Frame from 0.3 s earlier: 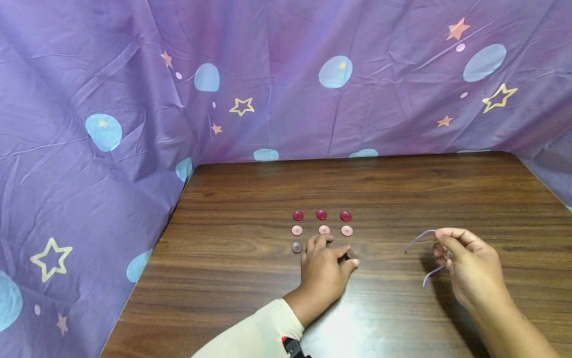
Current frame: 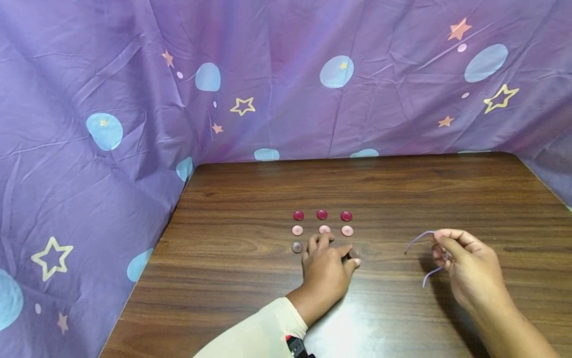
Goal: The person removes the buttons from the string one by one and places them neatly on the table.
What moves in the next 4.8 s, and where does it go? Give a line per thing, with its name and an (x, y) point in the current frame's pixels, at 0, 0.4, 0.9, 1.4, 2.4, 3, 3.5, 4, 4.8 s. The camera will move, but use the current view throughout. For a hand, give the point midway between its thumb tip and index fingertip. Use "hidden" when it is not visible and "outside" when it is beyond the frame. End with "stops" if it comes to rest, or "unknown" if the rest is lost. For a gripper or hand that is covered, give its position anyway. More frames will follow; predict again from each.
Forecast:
left hand: (363, 252) (362, 249) (363, 247) (361, 247) (361, 247) (360, 246) (355, 250) (352, 247) (338, 239)
right hand: (437, 232) (435, 233) (445, 234) (447, 245) (450, 242) (449, 239) (445, 238) stops

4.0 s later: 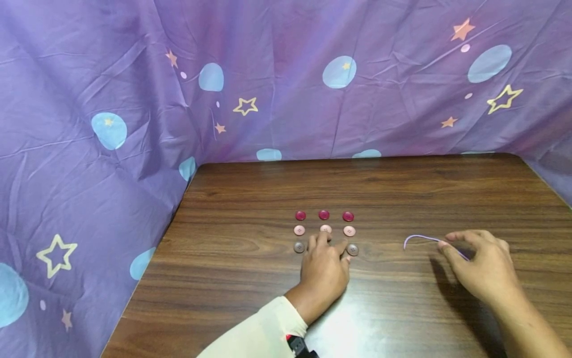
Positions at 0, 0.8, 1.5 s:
left hand: (354, 247) (340, 239) (335, 248)

